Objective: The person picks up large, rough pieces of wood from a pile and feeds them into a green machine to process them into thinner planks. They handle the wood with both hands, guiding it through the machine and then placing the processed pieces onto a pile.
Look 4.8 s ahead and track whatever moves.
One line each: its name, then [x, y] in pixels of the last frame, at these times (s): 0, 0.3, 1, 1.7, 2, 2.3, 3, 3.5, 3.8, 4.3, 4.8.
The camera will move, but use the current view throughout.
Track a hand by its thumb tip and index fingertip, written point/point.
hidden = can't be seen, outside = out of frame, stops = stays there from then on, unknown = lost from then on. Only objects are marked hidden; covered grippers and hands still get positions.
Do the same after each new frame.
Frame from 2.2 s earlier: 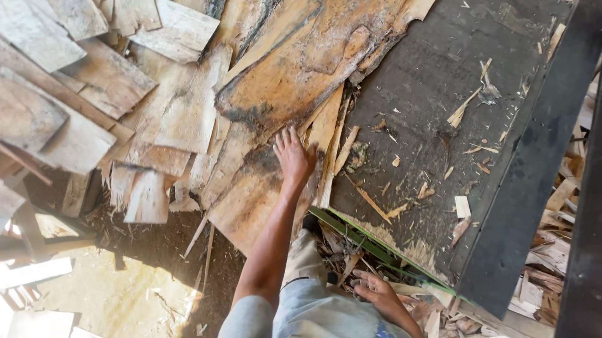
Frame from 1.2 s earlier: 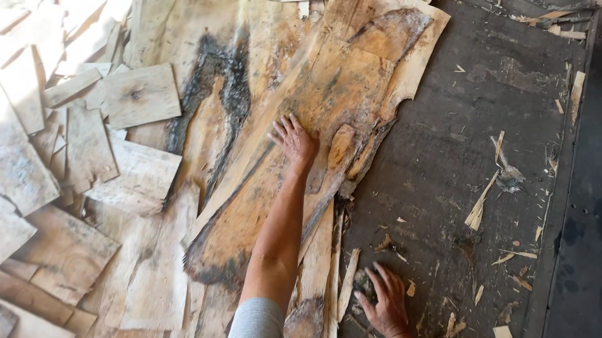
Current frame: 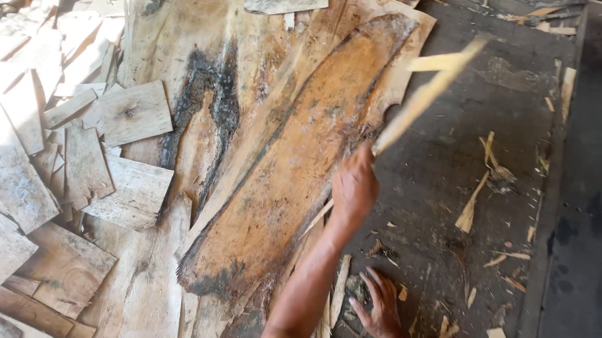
small orange-brown veneer piece: [423, 99] [470, 257] [412, 285] outside outside outside outside outside outside outside outside
left hand: [360, 164]/[369, 147] [376, 245]/[382, 241] [351, 279]/[355, 274] outside outside outside outside outside outside outside outside
right hand: [353, 298]/[364, 273] [417, 282]/[408, 269] outside outside outside outside outside outside outside outside outside

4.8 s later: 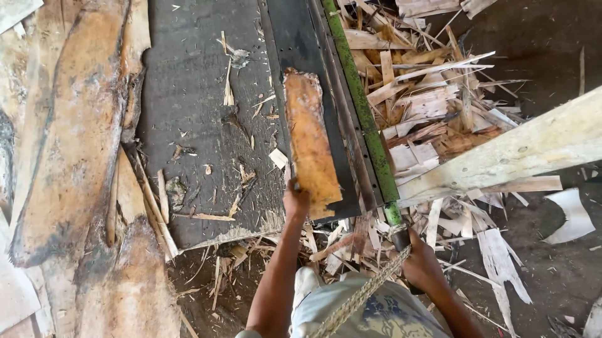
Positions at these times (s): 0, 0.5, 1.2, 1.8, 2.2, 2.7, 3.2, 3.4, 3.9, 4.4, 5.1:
small orange-brown veneer piece: [311, 143] [306, 137] [307, 150] [338, 171] [341, 177] [323, 161] [319, 140] [336, 113] [323, 153] [322, 146] [328, 133]
green cutter blade lever with black handle: [360, 113] [360, 108] [375, 93] [375, 93] [375, 93] [375, 93] [375, 93] [375, 93] [375, 93] [367, 101] [357, 114]
left hand: [304, 192]/[298, 178] [329, 182]/[294, 164] [285, 207]/[281, 191] [294, 230]/[294, 215] [296, 234]/[298, 219] [287, 225]/[282, 206] [306, 212]/[306, 199] [356, 209]/[357, 190] [319, 215]/[312, 201] [321, 182]/[316, 175] [329, 168]/[318, 164]
right hand: [388, 253]/[401, 234] [384, 248]/[400, 232] [458, 199]/[458, 159] [393, 129]/[393, 130] [425, 109]/[425, 109] [446, 108]/[447, 102] [367, 179]/[360, 156] [341, 195]/[330, 169] [351, 171]/[348, 151] [425, 240]/[425, 224] [393, 255]/[407, 230]

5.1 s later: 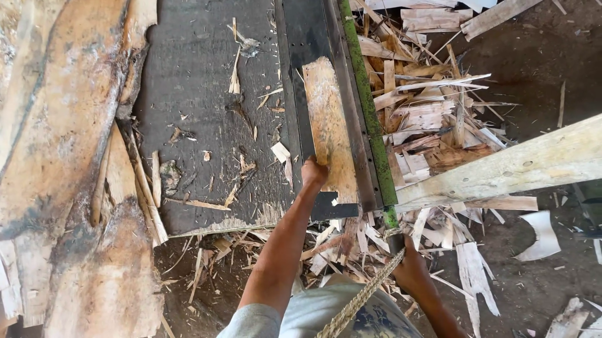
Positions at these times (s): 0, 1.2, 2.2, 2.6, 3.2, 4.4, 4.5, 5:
small orange-brown veneer piece: [330, 130] [328, 137] [315, 179] [318, 186] [299, 175] [277, 162] [273, 161] [271, 157]
green cutter blade lever with black handle: [367, 113] [364, 111] [382, 133] [382, 133] [382, 133] [390, 124] [387, 123] [374, 127]
left hand: [328, 164]/[317, 159] [322, 177]/[318, 168] [317, 226]/[318, 225] [319, 241]/[318, 236] [314, 239]/[313, 236] [267, 171]/[270, 173] [271, 171]/[269, 173] [280, 169]/[272, 166]
right hand: [385, 258]/[401, 234] [383, 256]/[393, 237] [396, 263]/[388, 249] [345, 233]/[342, 236] [356, 237]/[350, 238] [397, 262]/[410, 241] [397, 260]/[411, 243] [394, 257]/[403, 242]

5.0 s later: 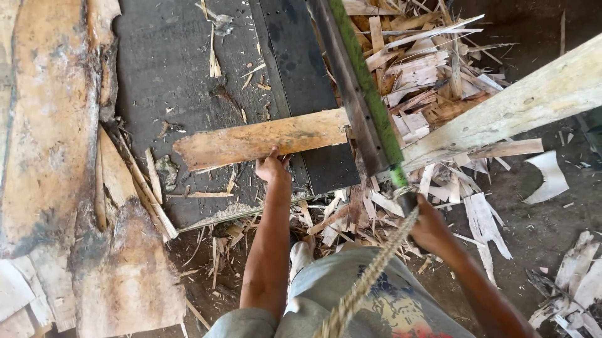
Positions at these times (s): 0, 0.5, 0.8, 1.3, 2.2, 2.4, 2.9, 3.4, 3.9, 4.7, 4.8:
small orange-brown veneer piece: [263, 139] [262, 142] [252, 143] [244, 135] [258, 145] [263, 133] [266, 127] [269, 126] [252, 124] [291, 156] [292, 157]
green cutter blade lever with black handle: [362, 89] [347, 91] [347, 85] [351, 78] [358, 77] [364, 78] [361, 81] [352, 76] [353, 80] [350, 72] [352, 73]
left hand: [274, 149]/[266, 148] [274, 150]/[267, 151] [264, 151]/[260, 151] [261, 143]/[252, 141] [242, 157]/[238, 155] [251, 144]/[244, 142] [253, 137]/[245, 136] [255, 139]/[249, 138] [230, 139]/[226, 141] [306, 212]/[292, 211] [306, 211]/[300, 202]
right hand: [399, 218]/[406, 202] [377, 221]/[385, 192] [379, 215]/[392, 194] [396, 222]/[402, 194] [394, 221]/[405, 196] [401, 219]/[416, 192] [398, 222]/[407, 195] [384, 222]/[393, 199] [397, 225]/[403, 199] [403, 227]/[411, 197] [399, 223]/[408, 201]

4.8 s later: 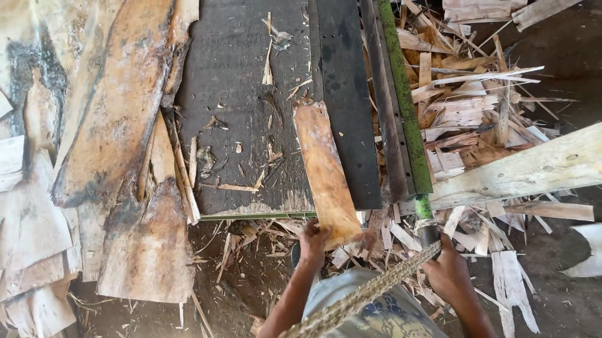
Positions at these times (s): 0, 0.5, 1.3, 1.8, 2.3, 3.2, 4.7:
small orange-brown veneer piece: [325, 173] [298, 161] [316, 130] [299, 149] [332, 184] [162, 249] hidden
green cutter blade lever with black handle: [399, 103] [397, 112] [400, 100] [387, 98] [400, 119] hidden outside
long bark-edged orange veneer sheet: [118, 94] [118, 94] [118, 94] [118, 94] [118, 94] [118, 94] [108, 113]
wide tan veneer sheet with dark knot: hidden hidden hidden hidden hidden outside [56, 111]
left hand: [329, 226]/[325, 218] [241, 193]/[233, 177] [259, 128]/[254, 122] [249, 171]/[238, 169] [306, 223]/[308, 214] [187, 298]/[183, 281] [57, 193]/[59, 192]
right hand: [422, 257]/[435, 237] [421, 262]/[434, 233] [421, 244]/[431, 229] [416, 248]/[426, 237] [415, 251]/[428, 235] unknown

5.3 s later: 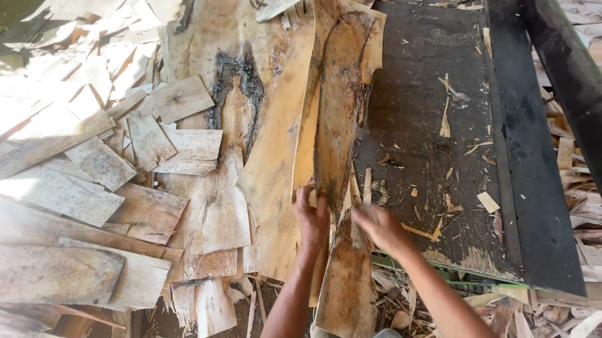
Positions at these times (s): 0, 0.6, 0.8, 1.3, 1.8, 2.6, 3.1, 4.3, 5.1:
green cutter blade lever with black handle: [569, 75] [569, 75] [569, 75] [569, 75] [569, 75] [569, 75] [569, 75] [569, 75] outside
long bark-edged orange veneer sheet: [339, 117] [361, 109] [360, 119] [408, 149] [417, 144] [518, 166] [470, 180] [528, 182] [532, 174]
wide tan veneer sheet with dark knot: [309, 117] [347, 106] [335, 110] [305, 125] stops
left hand: [322, 190]/[320, 188] [341, 173]/[326, 148] [316, 167]/[308, 145] [282, 196]/[270, 180] [375, 266]/[356, 235] [530, 265]/[574, 282] [462, 261]/[452, 262] [550, 263]/[525, 242] [540, 252]/[518, 224]
right hand: [353, 216]/[354, 211] [363, 171]/[368, 152] [374, 167]/[378, 151] [444, 199]/[446, 190] [448, 189]/[467, 176] [538, 243]/[548, 213] outside outside outside

